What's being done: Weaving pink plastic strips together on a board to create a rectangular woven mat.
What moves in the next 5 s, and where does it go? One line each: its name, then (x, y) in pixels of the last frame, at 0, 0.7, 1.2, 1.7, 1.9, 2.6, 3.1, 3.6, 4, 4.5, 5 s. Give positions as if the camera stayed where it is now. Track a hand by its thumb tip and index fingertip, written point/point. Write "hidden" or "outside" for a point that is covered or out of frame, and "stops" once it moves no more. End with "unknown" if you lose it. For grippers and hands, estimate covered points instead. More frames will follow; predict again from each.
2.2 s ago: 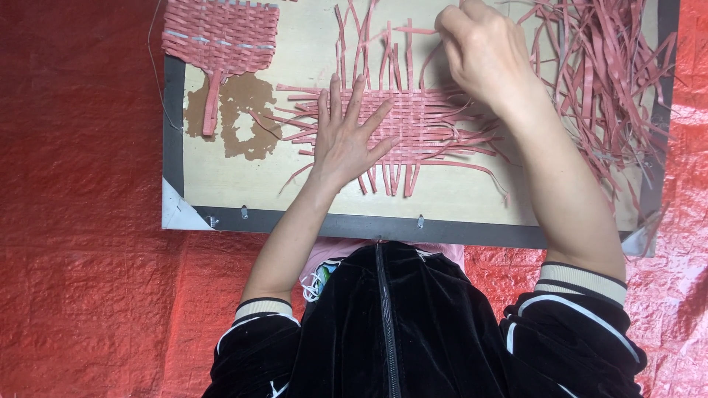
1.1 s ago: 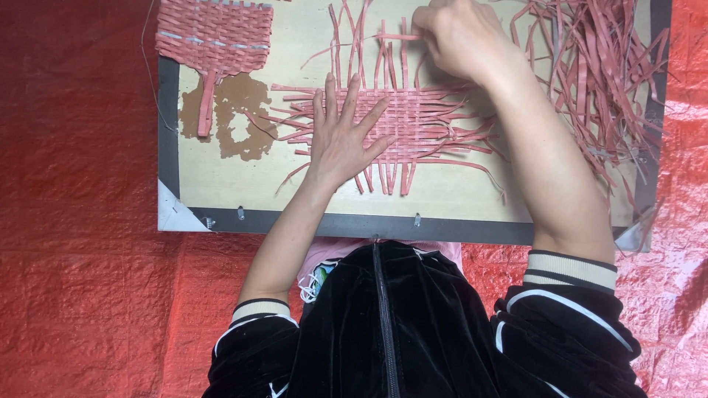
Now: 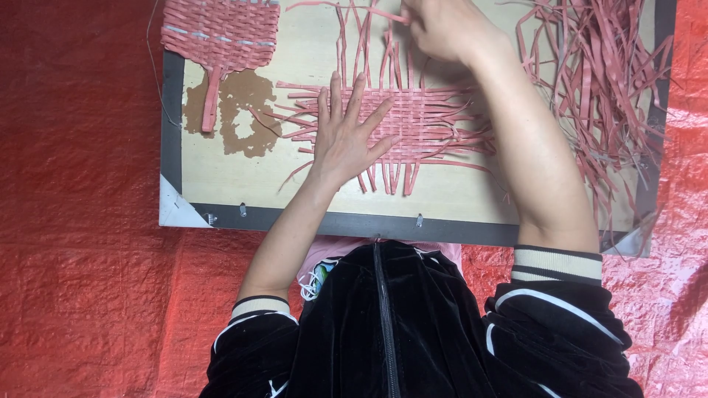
pink plastic strip: (389, 15) (381, 45) (380, 49) (380, 55) (381, 56) (379, 54) (383, 28) (384, 32) (383, 39) (384, 43) (385, 49)
right hand: (420, 23)/(414, 19) (414, 43)/(395, 53) (409, 50)/(395, 53) (409, 55)/(391, 55) (410, 56)/(393, 55) (400, 56)/(389, 53) (394, 50)/(391, 34) (391, 57)/(392, 53) (388, 61)/(389, 52) (396, 57)/(395, 57) (388, 68)/(395, 68)

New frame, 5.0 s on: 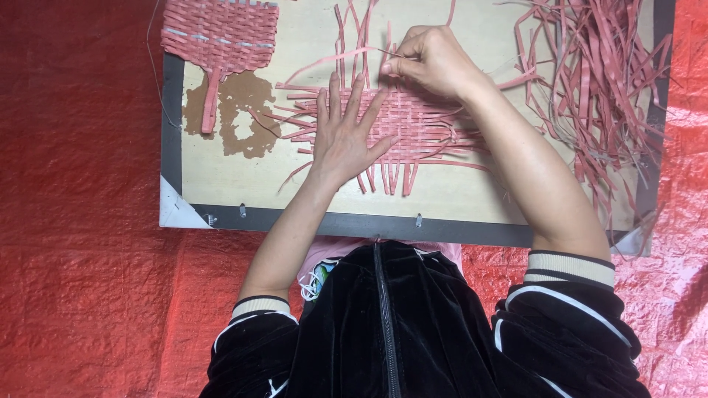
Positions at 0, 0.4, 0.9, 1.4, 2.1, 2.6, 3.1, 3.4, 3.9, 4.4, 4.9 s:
pink plastic strip: (383, 51) (381, 76) (383, 73) (385, 79) (383, 82) (383, 81) (384, 79) (370, 81) (366, 82) (372, 84) (381, 83)
left hand: (394, 136)/(382, 89) (396, 136)/(378, 88) (395, 137)/(373, 85) (397, 137)/(388, 92) (396, 138)/(378, 87) (395, 137)/(369, 92) (395, 137)/(371, 95) (393, 138)/(370, 92) (394, 137)/(374, 87) (393, 135)/(364, 87) (393, 133)/(366, 86)
right hand: (386, 69)/(393, 70) (385, 86)/(400, 93) (395, 79)/(392, 79) (402, 80)/(387, 80) (390, 70)/(388, 72) (400, 78)/(377, 71) (366, 65)/(387, 76) (383, 65)/(383, 65) (389, 73)/(380, 71) (376, 76)/(387, 78) (371, 58)/(388, 53)

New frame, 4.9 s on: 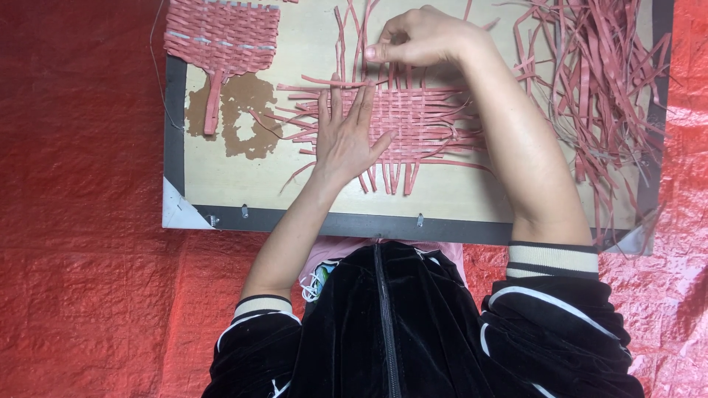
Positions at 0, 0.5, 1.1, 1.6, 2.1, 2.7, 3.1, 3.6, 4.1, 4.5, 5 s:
pink plastic strip: (382, 81) (394, 79) (391, 85) (360, 79) (375, 76) (375, 75) (375, 81) (366, 73) (366, 67) (372, 60) (374, 61)
left hand: (393, 131)/(366, 84) (389, 130)/(367, 83) (386, 127)/(368, 83) (387, 127)/(365, 90) (386, 128)/(365, 89) (386, 129)/(365, 92) (386, 128)/(361, 85) (385, 127)/(360, 86) (386, 128)/(362, 89) (363, 89)/(354, 73) (358, 93)/(360, 64)
right hand: (371, 56)/(388, 51) (412, 60)/(406, 25) (400, 54)/(402, 35) (365, 82)/(366, 77) (370, 68)/(376, 67) (369, 65)/(375, 61) (373, 60)/(367, 45) (361, 69)/(364, 64) (370, 66)/(365, 44) stops

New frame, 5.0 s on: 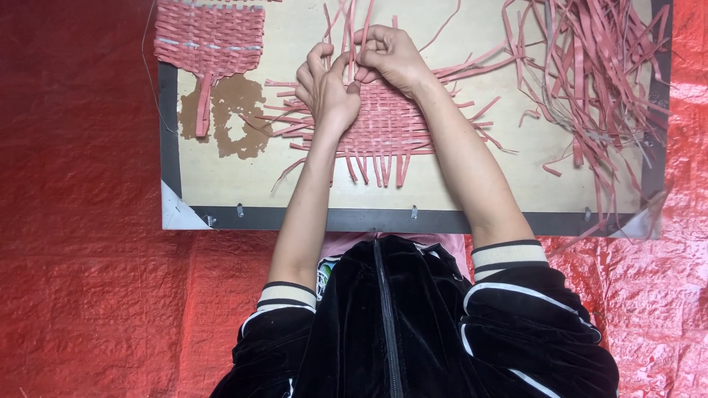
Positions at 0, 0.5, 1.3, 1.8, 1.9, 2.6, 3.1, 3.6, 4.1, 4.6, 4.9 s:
pink plastic strip: (362, 55) (360, 56) (356, 64) (348, 67) (346, 66) (347, 56) (348, 57) (349, 58) (348, 63) (346, 68) (345, 68)
left hand: (351, 89)/(351, 60) (345, 89)/(351, 71) (327, 86)/(338, 53) (336, 71)/(337, 70) (337, 70)/(336, 66) (336, 58)/(333, 59) (339, 58)/(333, 51) (332, 58)/(334, 57) (340, 72)/(348, 65) (313, 67)/(322, 58) (320, 65)/(322, 58)
right hand: (361, 58)/(353, 41) (363, 57)/(365, 42) (357, 65)/(354, 63) (352, 75)/(348, 68) (350, 73)/(349, 69) (349, 67)/(343, 58) (352, 66)/(347, 61) (353, 66)/(352, 64) (350, 68)/(344, 57) (353, 73)/(346, 65) (346, 71)/(346, 68)

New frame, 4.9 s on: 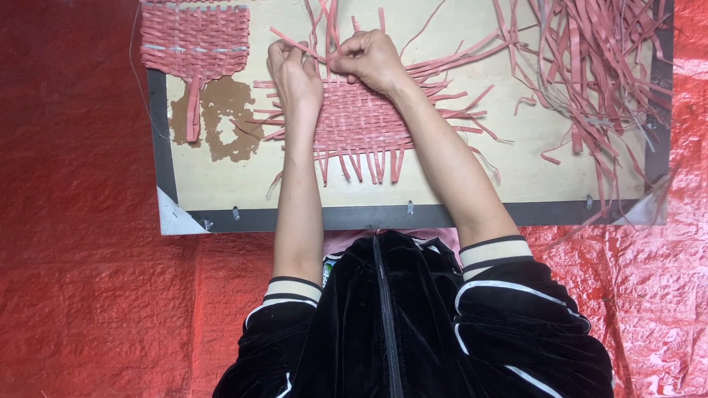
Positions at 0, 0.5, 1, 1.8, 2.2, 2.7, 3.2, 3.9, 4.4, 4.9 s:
pink plastic strip: (332, 62) (329, 61) (328, 62) (341, 63) (364, 62) (363, 62) (364, 60) (363, 64) (363, 67) (354, 71)
left hand: (307, 61)/(308, 54) (305, 61)/(311, 53) (287, 48)/(295, 41) (323, 85)/(320, 65) (321, 89)/(320, 60) (322, 86)/(320, 61) (324, 91)/(327, 55) (332, 86)/(331, 64) stops
right hand: (331, 65)/(332, 63) (333, 60)/(337, 66) (335, 62)/(338, 64) (358, 66)/(348, 57) (392, 53)/(389, 51) (387, 58)/(379, 51) (390, 55)/(387, 47) (376, 64)/(374, 56) (373, 66)/(370, 59) (360, 76)/(360, 68)

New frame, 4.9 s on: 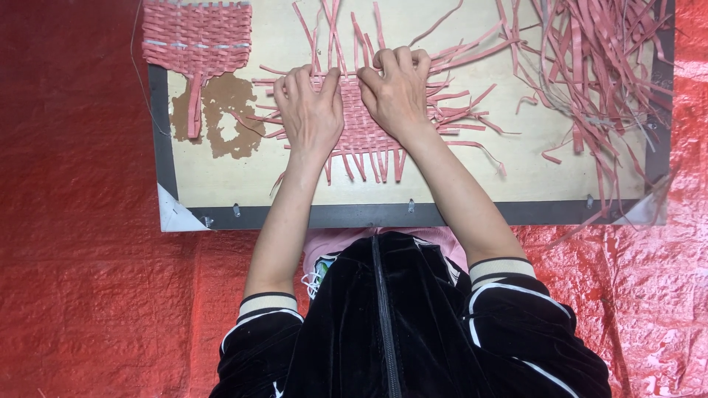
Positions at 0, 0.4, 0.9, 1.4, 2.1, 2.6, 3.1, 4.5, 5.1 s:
pink plastic strip: (356, 73) (355, 73) (356, 74) (354, 76) (371, 72) (372, 73) (369, 73) (371, 76) (367, 79)
left hand: (335, 85)/(334, 68) (332, 88)/(327, 63) (331, 87)/(328, 67) (335, 89)/(337, 71) (332, 87)/(334, 71) (332, 88)/(334, 71) (332, 87)/(334, 71) (333, 86)/(337, 75) (311, 91)/(314, 56)
right hand: (362, 78)/(363, 70) (362, 77)/(362, 66) (364, 78)/(364, 70) (365, 78)/(361, 71) (387, 121)/(397, 70) (385, 100)/(401, 60) (409, 54)/(410, 19) (373, 158)/(382, 85) (379, 163)/(382, 89)

